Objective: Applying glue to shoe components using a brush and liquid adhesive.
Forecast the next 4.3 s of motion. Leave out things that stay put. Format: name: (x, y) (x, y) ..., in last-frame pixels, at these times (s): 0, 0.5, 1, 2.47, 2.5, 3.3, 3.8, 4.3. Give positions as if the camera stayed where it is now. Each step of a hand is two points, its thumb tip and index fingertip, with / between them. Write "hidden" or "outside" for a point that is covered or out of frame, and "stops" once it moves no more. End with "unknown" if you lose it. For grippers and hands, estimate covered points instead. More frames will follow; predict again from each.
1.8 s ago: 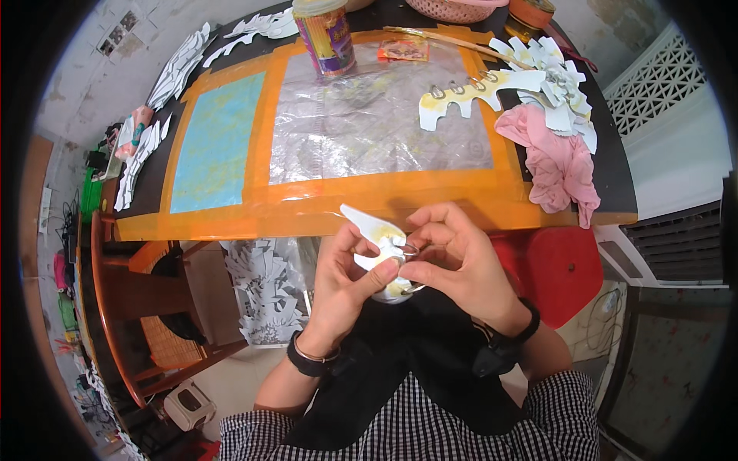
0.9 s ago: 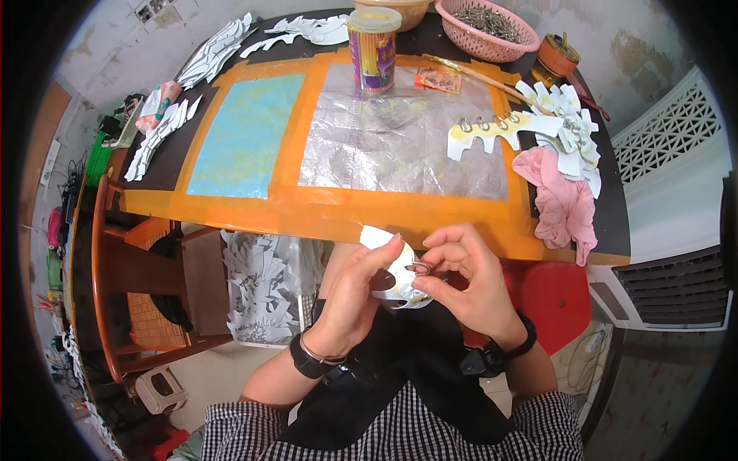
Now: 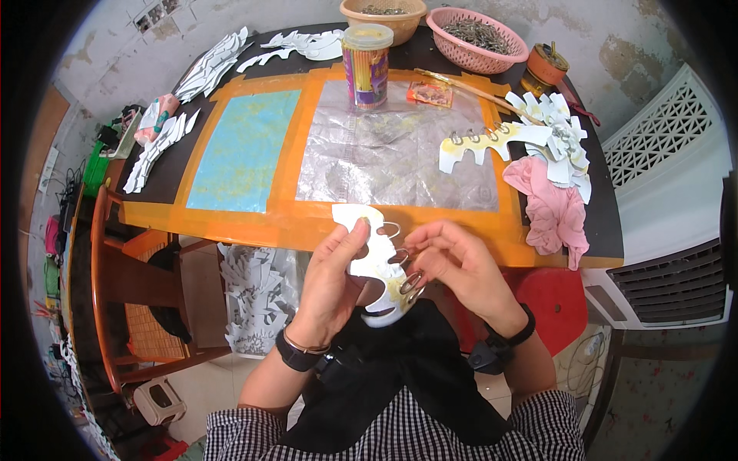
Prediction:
white shoe eyelet strip with metal loops: (378, 264) (411, 266) (387, 240) (352, 208) (354, 208) (364, 204) (379, 206) (378, 210)
left hand: (359, 221)/(380, 223) (371, 275)/(387, 229) (391, 251)/(376, 225) (366, 224)/(343, 195) (365, 224)/(342, 195) (375, 214)/(366, 180) (374, 214)/(371, 207) (373, 214)/(367, 208)
right hand: (416, 254)/(412, 241) (411, 247)/(412, 247) (388, 231)/(398, 230) (379, 205)/(380, 199) (378, 202)/(380, 195) (384, 205)/(390, 196) (400, 195)/(392, 186) (387, 209)/(386, 199)

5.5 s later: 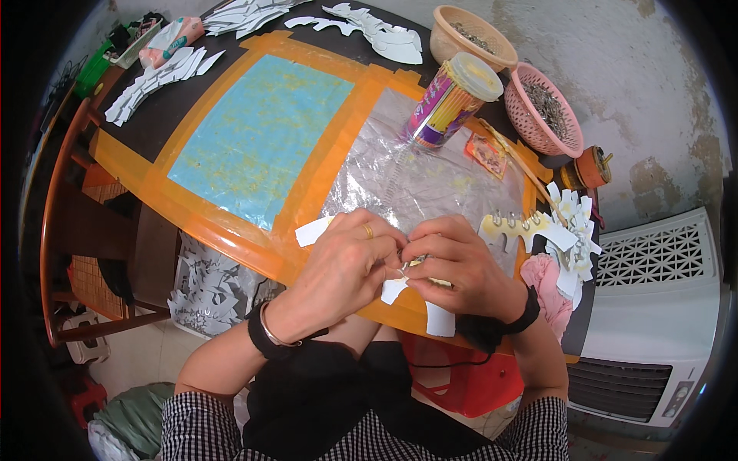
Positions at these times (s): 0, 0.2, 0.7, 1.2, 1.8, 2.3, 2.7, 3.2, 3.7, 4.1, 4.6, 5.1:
right hand: (416, 278)/(418, 275) (419, 274)/(414, 264) (412, 266)/(407, 234) (417, 268)/(415, 253) (418, 272)/(414, 262) (417, 275)/(419, 270) (413, 280)/(418, 269) (418, 272)/(413, 265) (407, 264)/(405, 253) (420, 274)/(421, 266) (428, 287)/(427, 279) (432, 297)/(430, 292)

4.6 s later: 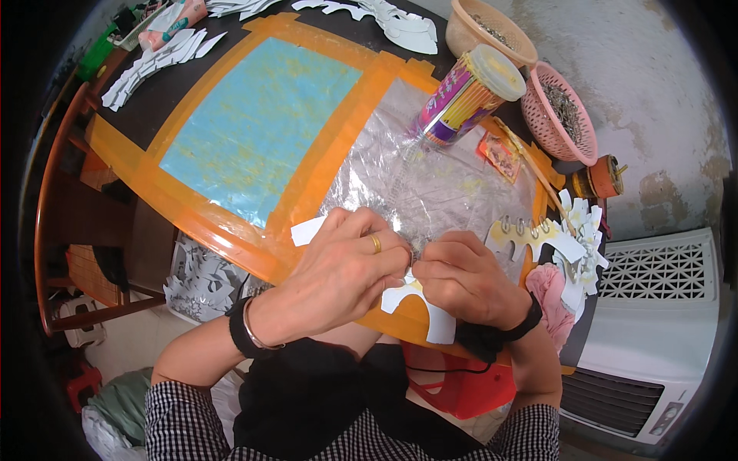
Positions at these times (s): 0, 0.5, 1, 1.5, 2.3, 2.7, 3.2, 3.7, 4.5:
white shoe eyelet strip with metal loops: (406, 284) (407, 285) (407, 284) (401, 288) (392, 286) (392, 284) (389, 284) (390, 289) (394, 288)
left hand: (397, 281)/(395, 274) (391, 285)/(391, 277) (387, 289)/(394, 277) (383, 286)/(389, 278) (388, 290)/(380, 278) (385, 268)/(373, 256) (377, 267)/(366, 258) (367, 270)/(366, 262) (374, 270)/(393, 239)
right hand: (430, 295)/(430, 287) (433, 305)/(431, 301) (429, 311)/(435, 312) (434, 301)/(416, 275) (416, 306)/(410, 284) (413, 304)/(423, 297) (420, 298)/(424, 292) (422, 303)/(425, 299) (422, 308)/(420, 294)

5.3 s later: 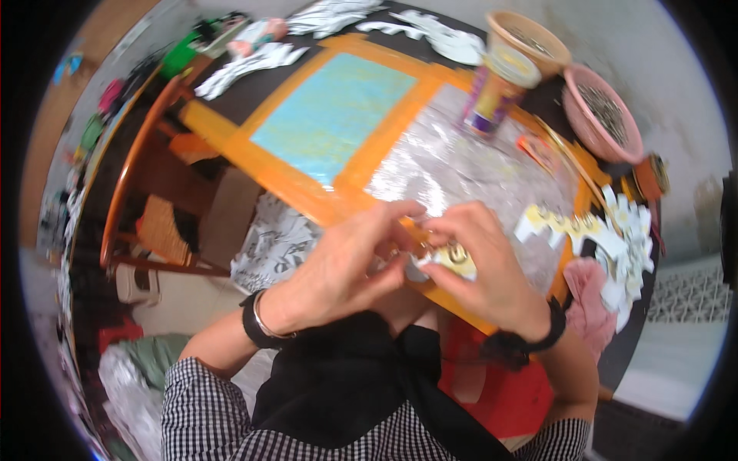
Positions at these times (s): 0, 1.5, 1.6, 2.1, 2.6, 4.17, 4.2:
white shoe eyelet strip with metal loops: (422, 258) (147, 364) (158, 351) (265, 342) (351, 385) (405, 216) (409, 218)
left hand: (396, 261)/(415, 209) (149, 354)/(138, 339) (158, 339)/(146, 324) (265, 316)/(232, 279) (349, 361)/(314, 321) (431, 232)/(438, 210) (431, 232)/(438, 212)
right hand: (431, 271)/(426, 226) (140, 358)/(126, 366) (152, 344)/(135, 350) (305, 335)/(241, 351) (405, 349)/(355, 355) (448, 256)/(471, 223) (449, 259)/(473, 225)

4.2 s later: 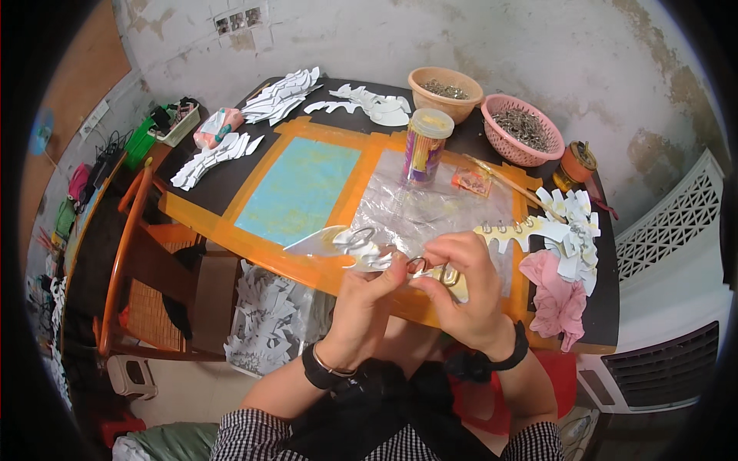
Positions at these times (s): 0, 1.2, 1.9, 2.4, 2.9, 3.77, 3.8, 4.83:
white shoe eyelet strip with metal loops: (383, 258) (390, 276) (390, 300) (386, 355) (369, 402) (371, 380) (372, 381) (359, 346)
left hand: (401, 263)/(403, 249) (402, 299)/(383, 279) (391, 305)/(380, 302) (379, 343)/(375, 335) (365, 393)/(363, 390) (373, 376)/(365, 371) (375, 377)/(366, 372) (366, 363)/(356, 354)
right hand: (420, 280)/(429, 248) (399, 283)/(403, 276) (396, 298)/(417, 268) (390, 340)/(411, 314) (369, 389)/(387, 370) (375, 367)/(383, 348) (376, 368)/(385, 348) (365, 349)/(373, 321)

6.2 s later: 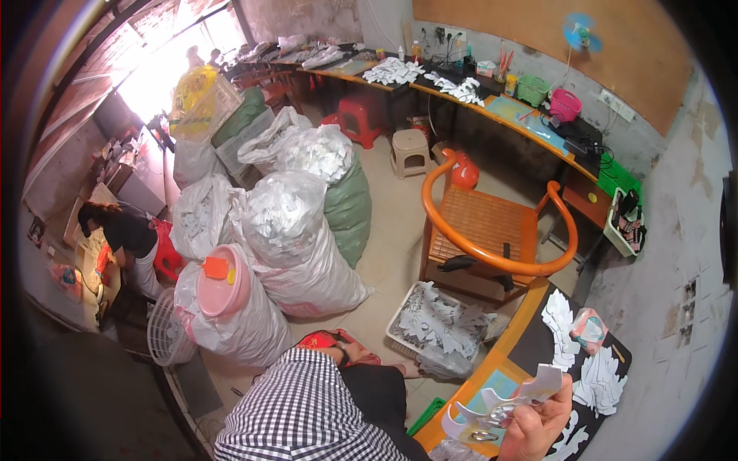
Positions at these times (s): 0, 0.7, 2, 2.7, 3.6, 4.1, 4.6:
white shoe eyelet strip with metal loops: (498, 410) (484, 340) (482, 453) outside outside outside outside
left hand: (378, 349)/(376, 345) (365, 337)/(350, 333) (510, 441)/(494, 450) outside/(498, 455) outside outside/(512, 452) outside/(512, 460)
right hand: (514, 409)/(533, 382) (502, 338)/(520, 318) outside outside outside outside outside

